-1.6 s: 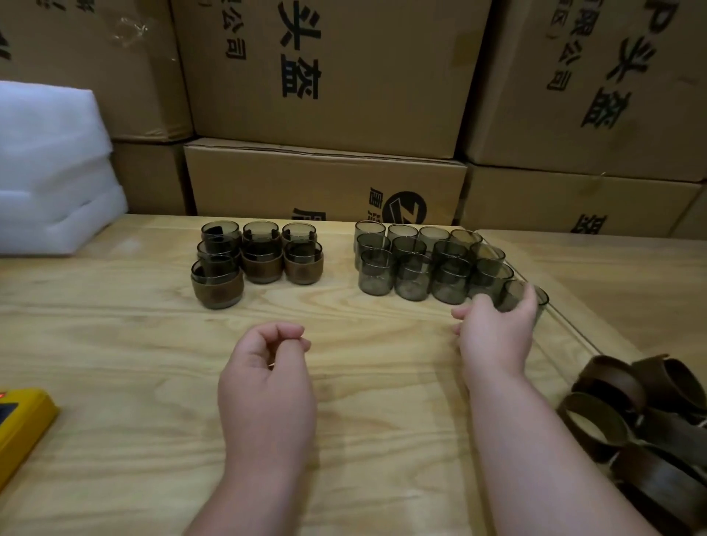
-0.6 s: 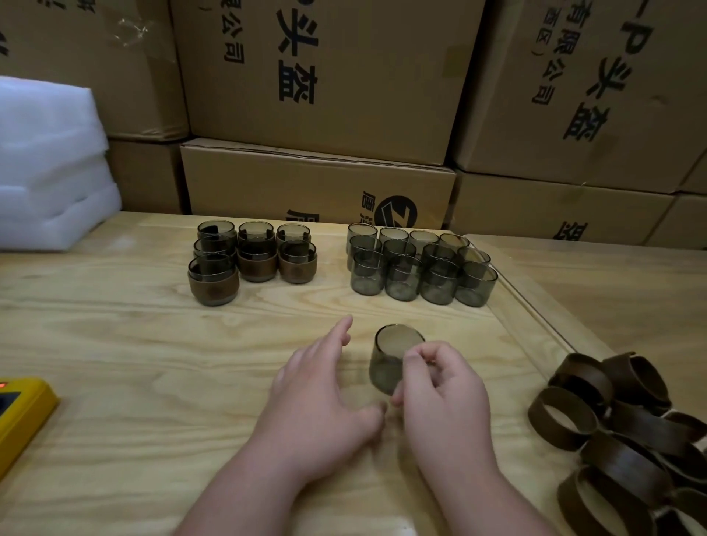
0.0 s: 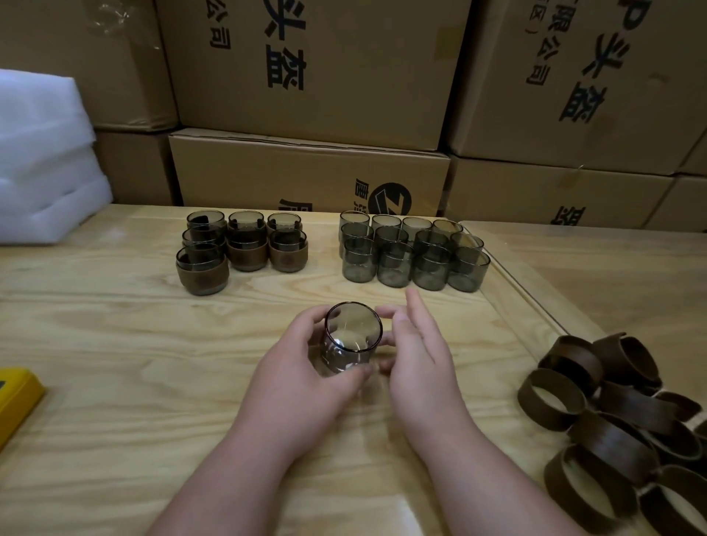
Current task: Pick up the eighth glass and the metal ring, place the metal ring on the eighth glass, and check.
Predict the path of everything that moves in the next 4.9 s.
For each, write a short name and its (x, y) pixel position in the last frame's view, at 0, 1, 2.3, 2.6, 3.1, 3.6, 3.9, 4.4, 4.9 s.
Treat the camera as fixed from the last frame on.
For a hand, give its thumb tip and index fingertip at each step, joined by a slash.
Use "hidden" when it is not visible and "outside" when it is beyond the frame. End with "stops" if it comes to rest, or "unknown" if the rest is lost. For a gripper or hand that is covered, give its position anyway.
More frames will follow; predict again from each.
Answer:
smoky glass cup: (350, 336) (350, 331) (355, 351) (357, 342) (345, 331) (341, 329) (345, 332) (359, 341) (359, 348)
left hand: (369, 372)/(344, 313) (366, 372)/(352, 305) (367, 393)/(367, 325) (393, 387)/(361, 310) (382, 366)/(343, 304) (377, 359)/(336, 304) (387, 364)/(341, 307) (388, 384)/(363, 312) (360, 385)/(369, 320)
right hand: (395, 309)/(401, 280) (405, 318)/(357, 302) (370, 309)/(364, 325) (387, 306)/(361, 321) (370, 325)/(346, 318) (362, 322)/(339, 306) (378, 314)/(352, 308) (382, 303)/(369, 323) (356, 319)/(358, 318)

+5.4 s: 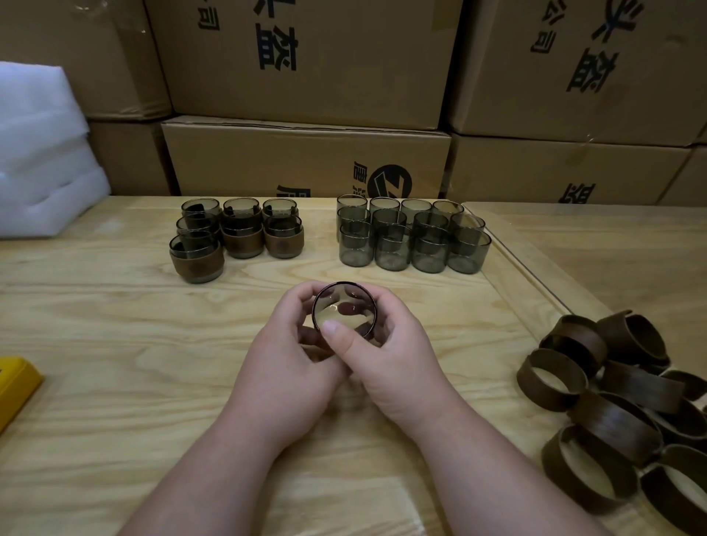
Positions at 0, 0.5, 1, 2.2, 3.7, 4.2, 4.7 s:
smoky glass cup: (344, 315) (353, 325) (358, 345) (333, 323) (335, 312) (356, 324) (356, 322)
left hand: (357, 356)/(346, 290) (371, 362)/(359, 296) (366, 376)/(392, 308) (358, 344)/(325, 257) (366, 339)/(352, 288) (365, 366)/(377, 295) (389, 365)/(366, 292)
right hand: (326, 330)/(336, 292) (351, 309)/(351, 289) (367, 294)/(362, 314) (379, 286)/(375, 290) (333, 330)/(328, 298) (336, 312)/(354, 300) (379, 292)/(356, 310)

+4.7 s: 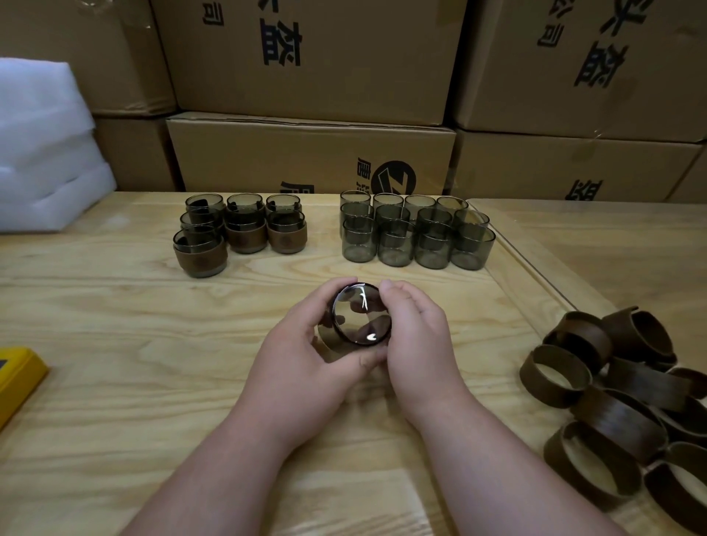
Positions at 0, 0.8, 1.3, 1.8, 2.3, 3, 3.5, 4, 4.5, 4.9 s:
smoky glass cup: (357, 316) (334, 305) (366, 328) (360, 331) (346, 314) (374, 351) (372, 346) (374, 350) (357, 327) (336, 313)
brown split ring: (580, 337) (580, 337) (580, 337) (580, 337) (580, 337) (580, 337) (580, 337) (580, 337) (460, 314) (410, 305)
pile of brown split rings: (625, 406) (625, 406) (625, 406) (625, 406) (625, 406) (625, 406) (625, 406) (608, 393) (622, 401) (622, 401)
left hand: (390, 359)/(367, 286) (367, 324)/(350, 280) (394, 368)/(382, 288) (366, 366)/(380, 295) (380, 349)/(361, 291) (408, 389)/(376, 325) (405, 382)/(375, 324) (406, 381)/(376, 327) (397, 357)/(363, 304) (376, 331)/(339, 290)
right hand: (381, 286)/(357, 304) (351, 298)/(334, 295) (379, 278)/(365, 301) (338, 308)/(358, 297) (354, 303)/(346, 298) (455, 273)/(441, 267) outside (582, 475)/(597, 363) (407, 302)/(396, 293) (411, 311)/(413, 276)

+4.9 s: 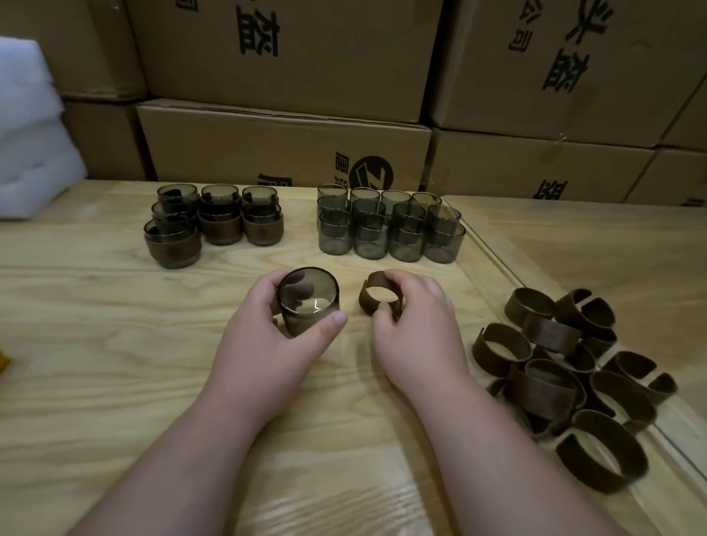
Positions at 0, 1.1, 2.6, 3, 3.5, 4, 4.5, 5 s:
smoky glass cup: (308, 301) (327, 336) stops
brown split ring: (380, 294) (332, 278) (326, 281) (320, 283) (323, 284) (336, 299) (344, 304) (348, 305)
left hand: (347, 319)/(312, 280) (315, 294)/(314, 260) (326, 306)/(302, 254) (328, 305)/(302, 260) (332, 308)/(305, 263) (336, 321)/(313, 270) (333, 326)/(323, 278) (330, 328)/(323, 279)
right hand: (383, 301)/(386, 267) (355, 302)/(354, 254) (333, 313)/(342, 271) (325, 316)/(333, 281) (329, 317)/(350, 261) (341, 327)/(352, 281) (350, 331)/(359, 302) (361, 330)/(359, 297)

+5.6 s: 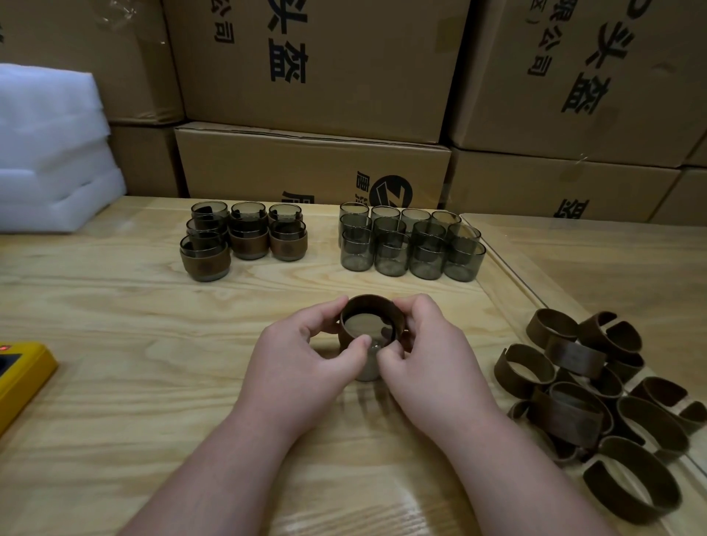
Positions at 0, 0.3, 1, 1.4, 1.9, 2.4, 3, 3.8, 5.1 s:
brown split ring: (372, 322) (376, 321) (379, 317) (379, 319) (376, 318) (375, 317) (379, 323) (377, 327) (357, 339)
left hand: (366, 341)/(348, 292) (376, 343)/(351, 291) (371, 347)/(355, 293) (375, 346)/(357, 294) (372, 344)/(353, 291) (376, 343)/(355, 292) (369, 346)/(356, 298) (374, 356)/(368, 342) (396, 394)/(365, 298)
right hand: (389, 344)/(384, 304) (393, 343)/(388, 304) (394, 338)/(387, 311) (393, 333)/(391, 301) (393, 330)/(388, 299) (392, 326)/(387, 299) (402, 324)/(396, 297) (402, 323)/(387, 292) (380, 327)/(404, 335)

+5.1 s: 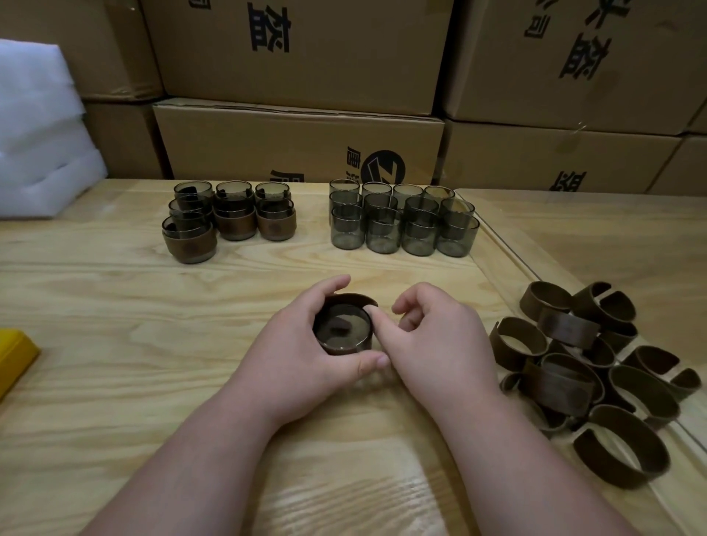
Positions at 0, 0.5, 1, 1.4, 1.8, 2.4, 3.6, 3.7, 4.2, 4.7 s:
smoky glass cup: (344, 330) (343, 340) (346, 340) (354, 340) (354, 340) (344, 335) (348, 322) (354, 312) (345, 301) (278, 261)
brown split ring: (346, 316) (336, 312) (339, 312) (355, 324) (355, 324) (344, 330) (348, 321) (353, 314) (344, 310) (277, 271)
left hand: (385, 370)/(353, 274) (376, 352)/(350, 282) (367, 333)/(352, 281) (382, 340)/(348, 267) (291, 283)/(315, 288) (311, 308)/(323, 304) (316, 302)/(330, 328) (320, 296)/(338, 298) (320, 307)/(326, 269) (247, 270)/(253, 264)
right hand: (369, 303)/(394, 311) (363, 296)/(382, 322) (437, 273)/(401, 307) (400, 281)/(379, 301) (395, 285)/(389, 281) (374, 294)/(364, 294) (379, 297)/(371, 313) (375, 279)/(375, 306) (337, 327)/(353, 266) (274, 286)/(293, 230)

